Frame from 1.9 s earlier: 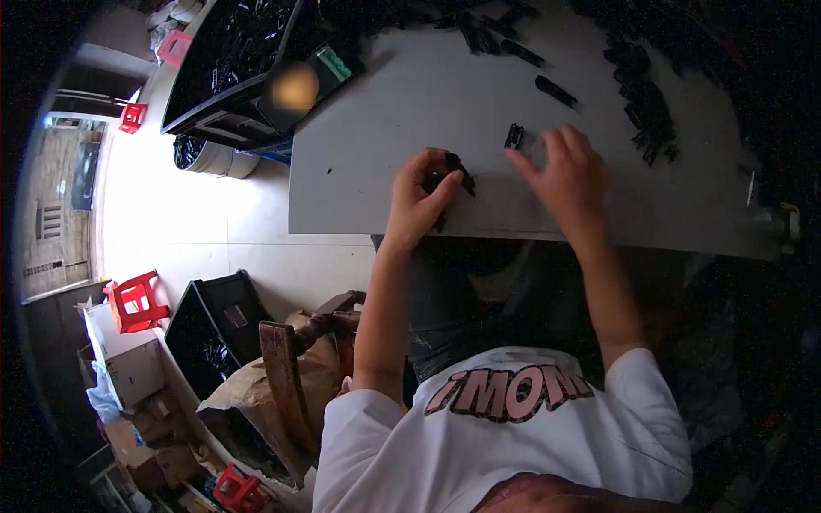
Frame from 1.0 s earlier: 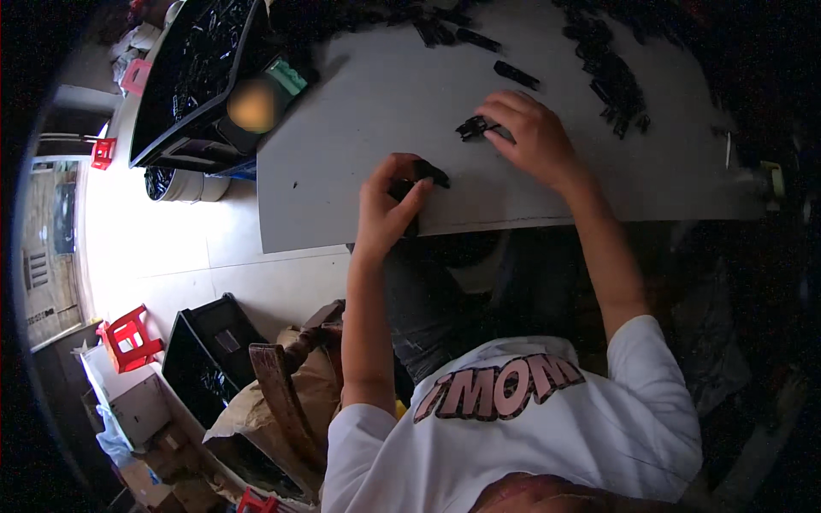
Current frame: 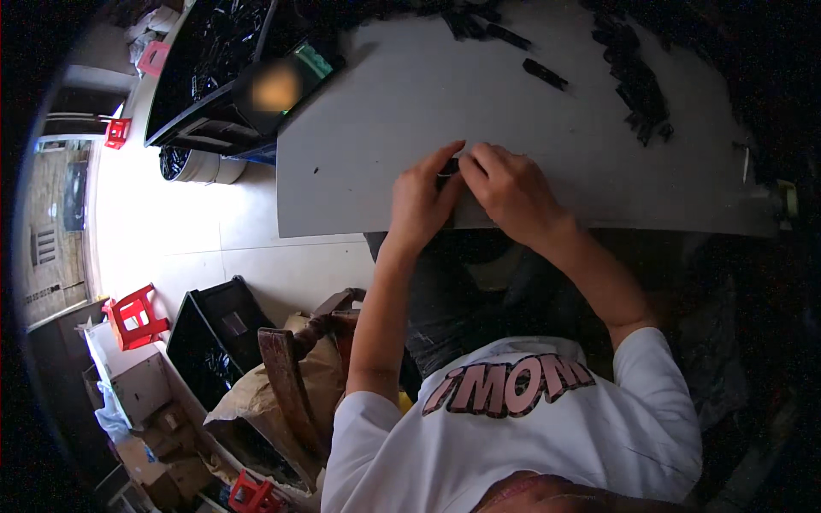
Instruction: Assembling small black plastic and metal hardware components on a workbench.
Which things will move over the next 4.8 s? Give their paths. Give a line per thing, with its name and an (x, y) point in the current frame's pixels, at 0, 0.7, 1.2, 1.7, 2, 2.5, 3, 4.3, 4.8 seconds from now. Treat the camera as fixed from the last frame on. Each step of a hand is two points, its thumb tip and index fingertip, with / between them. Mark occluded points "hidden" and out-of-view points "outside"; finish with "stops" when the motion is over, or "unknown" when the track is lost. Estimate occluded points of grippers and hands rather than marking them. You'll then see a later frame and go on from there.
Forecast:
small black slotted clip: hidden (642, 130) (563, 139) (550, 128) (550, 128) (550, 128) (550, 128) (545, 131) (520, 189)
small black plastic cover: hidden hidden hidden hidden hidden hidden (602, 132) (556, 144) (544, 201)
long black plastic housing: hidden hidden hidden hidden hidden hidden hidden (488, 168) (486, 193)
left hand: (460, 170)/(461, 145) (488, 259)/(501, 239) (505, 271)/(517, 256) (489, 56)/(485, 24) (503, 22)/outside (488, 36)/(483, 7) (440, 130)/(444, 94) (475, 179)/(483, 155) (495, 205)/(491, 174)
right hand: (475, 175)/(465, 158) (614, 157)/(614, 149) (561, 149)/(565, 137) (608, 94)/(614, 90) (607, 110)/(613, 101) (616, 109)/(619, 97) (598, 135)/(600, 129) (547, 141)/(550, 122) (530, 200)/(522, 174)

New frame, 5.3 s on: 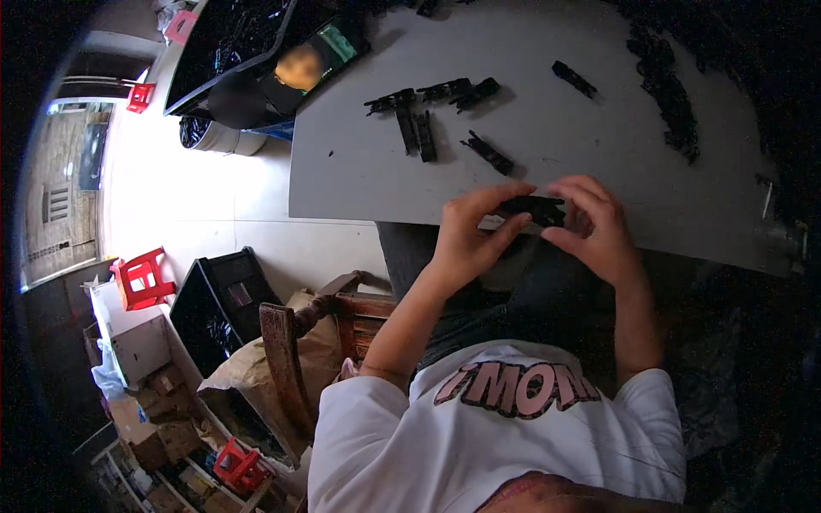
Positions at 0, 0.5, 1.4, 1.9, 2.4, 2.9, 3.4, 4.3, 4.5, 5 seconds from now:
long black plastic housing: (489, 153) (489, 153) (489, 153) (489, 153) (489, 153) (499, 167) (504, 168) (505, 176) (532, 176) (491, 179)
small black plastic cover: hidden hidden hidden (611, 95) (617, 102) (620, 109) (628, 110) (623, 113) (627, 117) (614, 121)
left hand: (524, 216)/(526, 185) (474, 204)/(476, 200) (474, 206)/(480, 202) (473, 213)/(482, 206) (459, 177)/(471, 140) (482, 177)/(486, 153) (492, 181)/(494, 158) (495, 189)/(498, 161) (519, 190)/(524, 164) (503, 185)/(507, 153)
right hand: (548, 228)/(554, 198) (663, 172)/(662, 161) (635, 54)/(636, 39) (616, 95)/(611, 82) (616, 110)/(623, 110) (622, 118)/(629, 111) (628, 121)/(636, 111) (617, 122)/(624, 116) (624, 125)/(632, 118) (614, 124)/(611, 99)

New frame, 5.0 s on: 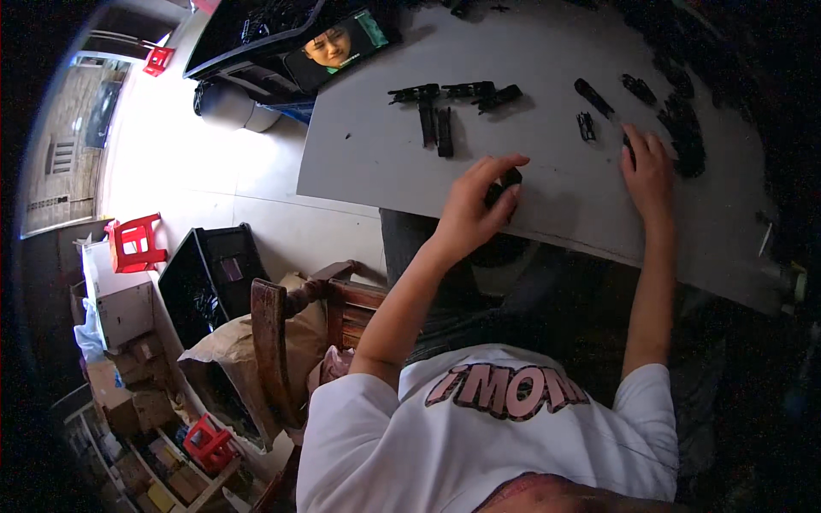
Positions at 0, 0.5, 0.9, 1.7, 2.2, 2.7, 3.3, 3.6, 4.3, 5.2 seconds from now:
long black plastic housing: (505, 182) (512, 190) (520, 200) (524, 201) (509, 191) (510, 196) (421, 217) hidden hidden hidden
long black plastic housing: (444, 132) (444, 132) (444, 132) (444, 132) (444, 132) (444, 132) (444, 132) (444, 132) (462, 157) (515, 192)
small black slotted clip: (586, 126) (586, 126) (586, 126) (588, 124) (540, 193) (531, 206) hidden hidden hidden hidden
small black plastic cover: (629, 144) (638, 146) (639, 152) (639, 152) (639, 152) (639, 152) (639, 152) (629, 155) (603, 161) (602, 174)
small black slotted clip: hidden hidden hidden hidden hidden hidden hidden hidden (677, 167) (564, 180)
left hand: (515, 189)/(523, 159) (519, 194)/(522, 169) (518, 206)/(517, 179) (513, 210)/(514, 186) (513, 204)/(514, 179) (522, 202)/(524, 177) (420, 176)/(424, 179) (432, 150)/(415, 135) (445, 172)/(434, 159) (499, 204)/(495, 184)
right hand: (627, 147)/(628, 123) (631, 138)/(643, 137) (600, 161)/(611, 163) (580, 124)/(600, 124) (544, 202)/(545, 177) (528, 217)/(535, 193) (573, 209)/(579, 190) (626, 160)/(636, 138) (675, 175)/(681, 161) (607, 178)/(616, 166)

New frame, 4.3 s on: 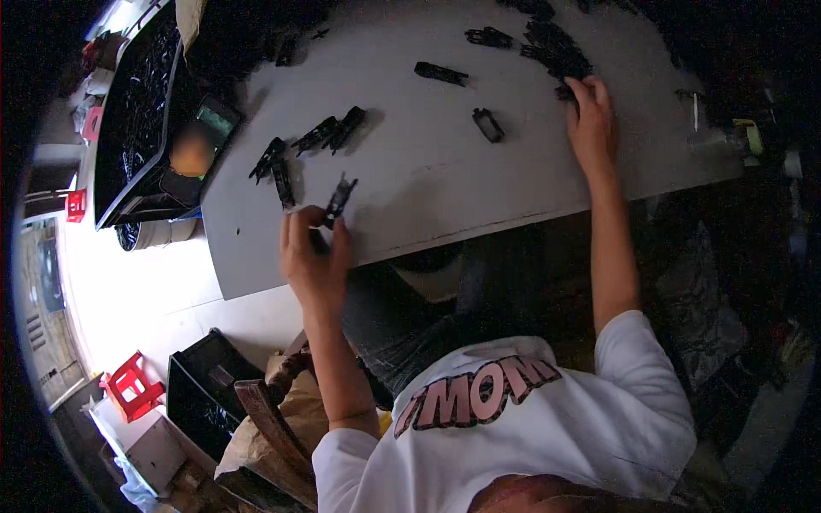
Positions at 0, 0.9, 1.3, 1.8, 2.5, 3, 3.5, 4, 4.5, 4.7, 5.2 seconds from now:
long black plastic housing: (339, 200) (402, 208) (413, 214) (406, 210) (398, 228) (428, 264) (444, 260) hidden hidden hidden hidden
long black plastic housing: (345, 128) (345, 128) (345, 128) (345, 128) (345, 128) (345, 128) (345, 128) (345, 128) (345, 128) (345, 128) (383, 143)
small black plastic cover: (488, 124) (493, 138) (493, 155) (456, 183) hidden hidden hidden hidden hidden hidden hidden
small black slotted clip: (566, 92) (450, 167) (450, 167) (433, 181) (453, 225) (466, 257) (474, 258) hidden hidden hidden hidden
small black slotted clip: hidden (587, 98) (587, 98) (587, 98) (587, 98) (587, 98) (587, 98) (587, 98) (477, 136) stops
small black plastic cover: (490, 37) (490, 37) (490, 37) (490, 37) (490, 37) (490, 37) (490, 37) (490, 37) (490, 37) (483, 39) (496, 62)
left hand: (332, 221)/(316, 215) (393, 226)/(379, 210) (401, 229)/(390, 212) (401, 224)/(389, 205) (412, 229)/(401, 203) (435, 273)/(431, 252) (441, 264)/(439, 248) (455, 279)/(463, 253) (396, 236)/(407, 221) (375, 193)/(379, 174) (390, 149)/(379, 114)
right hand: (568, 101)/(567, 84) (494, 142)/(499, 125) (483, 162)/(493, 140) (438, 191)/(440, 168) (429, 234)/(418, 211) (455, 277)/(465, 251) (466, 291)/(461, 255) (602, 110)/(607, 98) (486, 132)/(486, 105) (487, 51)/(488, 30) (493, 62)/(499, 44)

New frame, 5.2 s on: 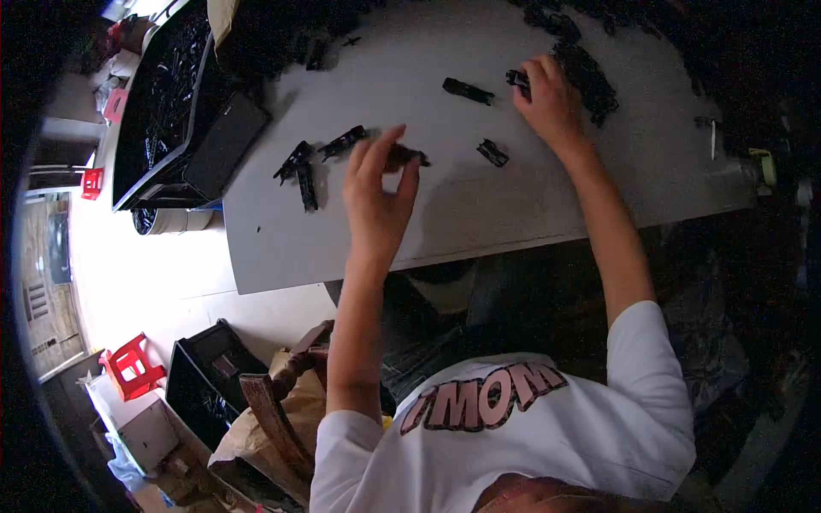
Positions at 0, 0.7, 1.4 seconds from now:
long black plastic housing: (405, 156) (430, 191) (469, 204)
small black slotted clip: (493, 153) (489, 147) (478, 164)
left hand: (411, 162)/(402, 128) (424, 202)/(420, 178) (461, 212)/(465, 188)
right hand: (516, 81)/(523, 62) (488, 154)/(497, 132) (486, 171)/(480, 146)

